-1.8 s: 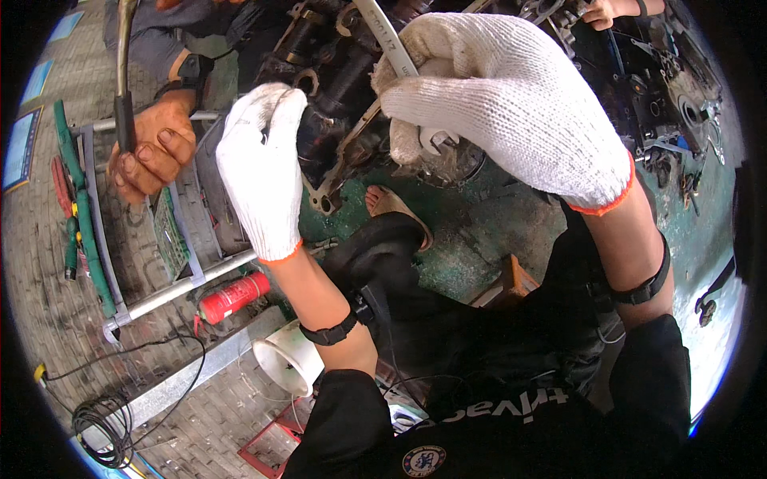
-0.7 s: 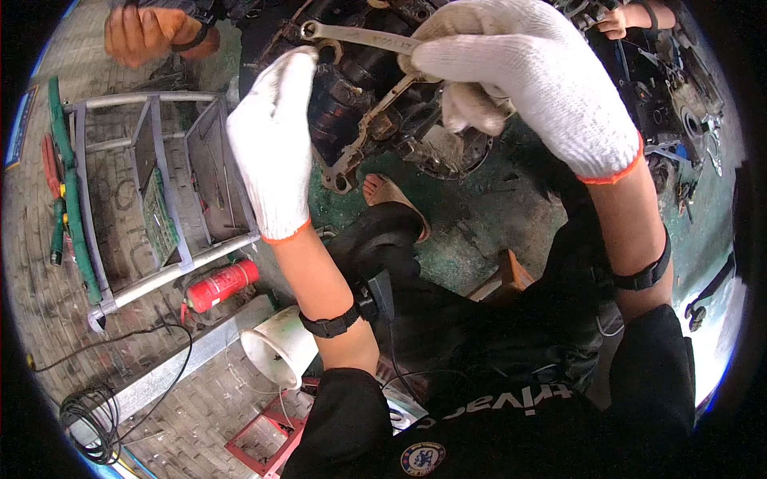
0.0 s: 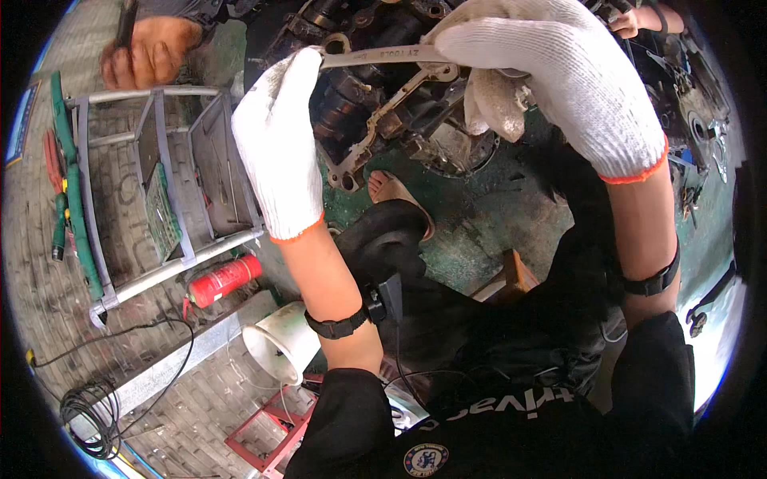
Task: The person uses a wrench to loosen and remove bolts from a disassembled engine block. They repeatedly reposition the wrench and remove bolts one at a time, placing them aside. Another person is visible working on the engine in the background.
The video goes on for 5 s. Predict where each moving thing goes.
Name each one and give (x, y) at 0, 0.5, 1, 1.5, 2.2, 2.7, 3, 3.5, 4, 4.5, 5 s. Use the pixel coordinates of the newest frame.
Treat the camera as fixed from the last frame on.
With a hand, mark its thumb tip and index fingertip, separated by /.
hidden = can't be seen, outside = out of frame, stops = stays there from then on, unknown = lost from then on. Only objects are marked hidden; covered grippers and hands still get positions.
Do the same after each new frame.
silver combination wrench: (407, 54) (379, 113) (362, 146) (405, 54) (346, 148) (411, 70) (417, 85) (386, 125) (385, 94) (414, 24) (429, 18)
left hand: (305, 60)/(305, 54) (314, 59)/(315, 53) (288, 62)/(300, 57) (309, 56)/(312, 54) (290, 58)/(305, 47) (331, 49)/(316, 43) (331, 54)/(330, 57) (334, 49)/(339, 51) (317, 49)/(335, 63) (320, 51)/(321, 57) (330, 48)/(326, 46)
right hand: (424, 33)/(425, 70) (427, 165)/(402, 153) (389, 207)/(391, 207) (445, 34)/(427, 40) (372, 224)/(382, 214) (452, 85)/(441, 89) (455, 110)/(439, 105) (399, 165)/(393, 175) (414, 128)/(401, 131) outside outside

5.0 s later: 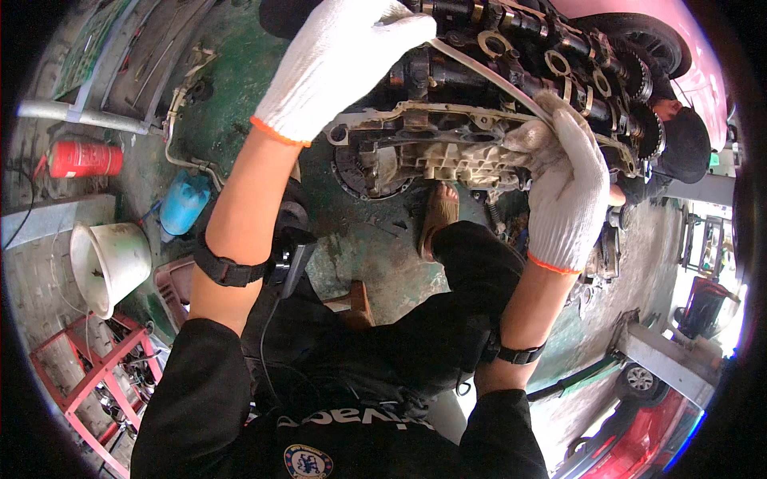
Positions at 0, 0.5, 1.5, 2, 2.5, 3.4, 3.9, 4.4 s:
silver combination wrench: (501, 83) (470, 114) (494, 86) (395, 123) (480, 96) (427, 121) (487, 94) (384, 118)
right hand: (568, 121)/(545, 100) (503, 157)/(468, 154) (551, 109)/(523, 96) (363, 161)/(349, 160) (517, 119)/(489, 111) (407, 179)/(396, 155) (525, 118)/(501, 100) (346, 153)/(327, 150)

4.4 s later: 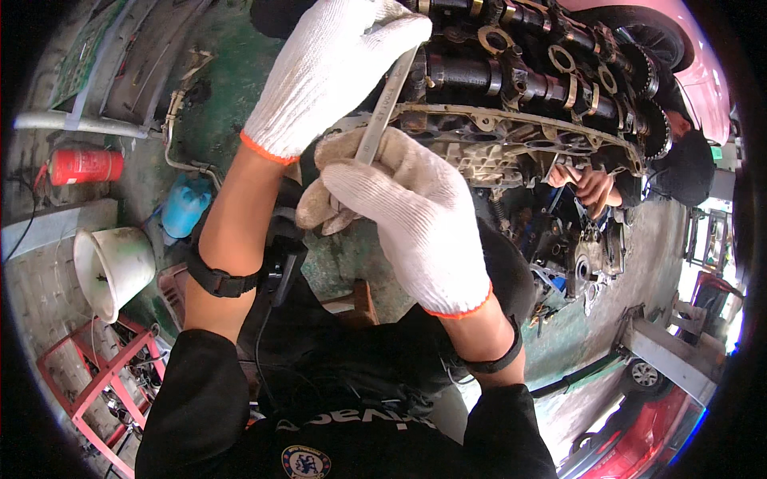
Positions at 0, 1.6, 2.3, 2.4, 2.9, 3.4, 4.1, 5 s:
silver combination wrench: (378, 123) (358, 98) (359, 90) (357, 91) (332, 69) (305, 26) outside outside
left hand: (419, 30)/(403, 22) (406, 27)/(388, 28) (377, 13)/outside (374, 9)/outside (325, 41)/(301, 83) (272, 16)/(284, 14) outside (435, 63)/(408, 27)
right hand: (338, 162)/(320, 158) (332, 118)/(321, 144) (333, 107)/(318, 113) (333, 105)/(316, 114) (310, 98)/(296, 119) (309, 32)/(329, 23) outside outside

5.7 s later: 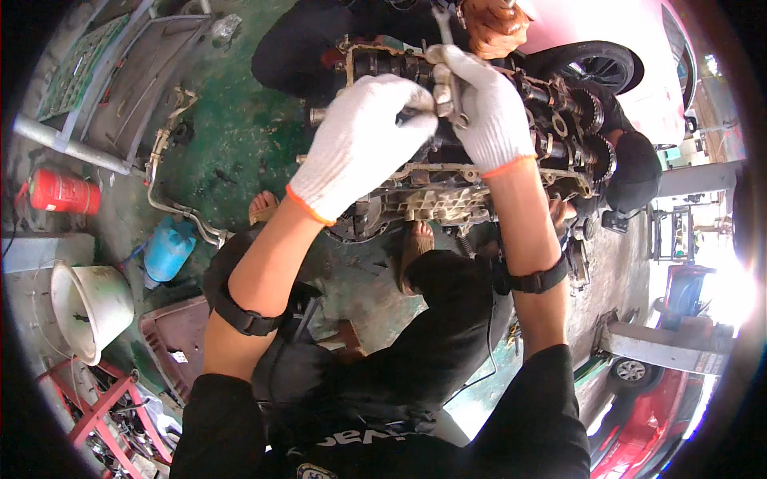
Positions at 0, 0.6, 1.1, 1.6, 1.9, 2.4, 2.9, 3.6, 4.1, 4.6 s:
silver combination wrench: (452, 67) (452, 77) (430, 66) (527, 68) (544, 113) (532, 112) (638, 152) (626, 158) (525, 132) (493, 147)
left hand: (426, 119)/(417, 98) (405, 96)/(393, 80) (401, 84)/(392, 71) (418, 95)/(409, 73) (446, 120)/(443, 86) (412, 98)/(399, 84) (405, 104)/(382, 99) (399, 104)/(383, 98) (406, 99)/(389, 92) (407, 104)/(386, 94)
right hand: (454, 46)/(431, 49) (471, 101)/(471, 86) (447, 89)/(450, 79) (494, 85)/(496, 78) (508, 102)/(511, 99) (541, 106)/(534, 73) (635, 146)/(604, 109) (623, 134)/(579, 131) (510, 123)/(490, 150) (480, 148)/(482, 157)

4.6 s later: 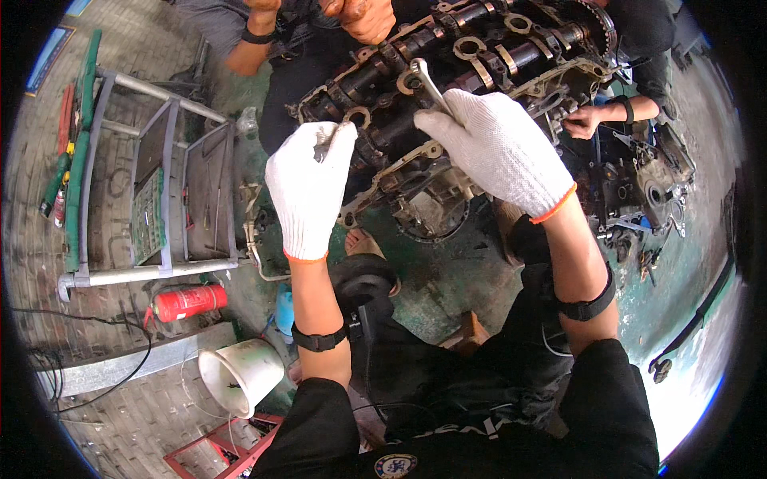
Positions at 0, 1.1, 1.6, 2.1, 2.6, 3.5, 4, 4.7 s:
silver combination wrench: (445, 108) (405, 126) (388, 136) (404, 135) (365, 162) (351, 182) (401, 120) (408, 132)
left hand: (348, 129)/(334, 131) (354, 125)/(349, 125) (341, 117)/(336, 110) (350, 119)/(342, 113) (351, 112)/(345, 109) (327, 107)/(323, 99) (323, 115)/(319, 110) (350, 117)/(337, 97)
right hand: (425, 122)/(447, 123) (401, 133)/(385, 100) (394, 141)/(391, 125) (414, 134)/(401, 109) (378, 203)/(382, 190) (352, 208)/(346, 194) (423, 134)/(410, 109) (439, 144)/(434, 131)

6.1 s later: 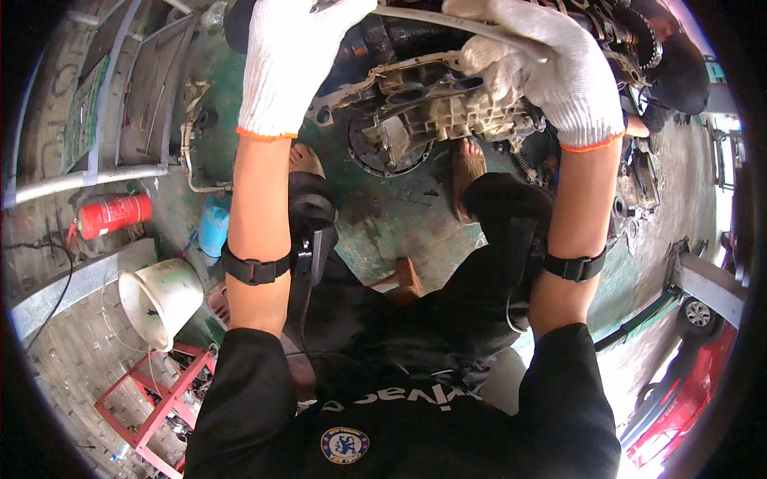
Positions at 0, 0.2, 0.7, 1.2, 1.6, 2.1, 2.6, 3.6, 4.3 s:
silver combination wrench: (461, 24) (388, 54) (371, 60) (455, 30) (366, 63) (398, 39) (448, 41) (436, 32) (381, 57)
left hand: outside (358, 6)/outside outside (360, 3)/outside (362, 3)/(345, 2) outside (355, 0)/outside (351, 1)/(333, 1) (356, 5)/outside
right hand: outside/(437, 13) (401, 78)/(377, 81) (370, 92)/(364, 118) (469, 22)/(435, 27) (352, 95)/(334, 113) (396, 63)/(389, 72) (476, 36)/(442, 51) (459, 26)/(442, 46) (388, 81)/(363, 95)

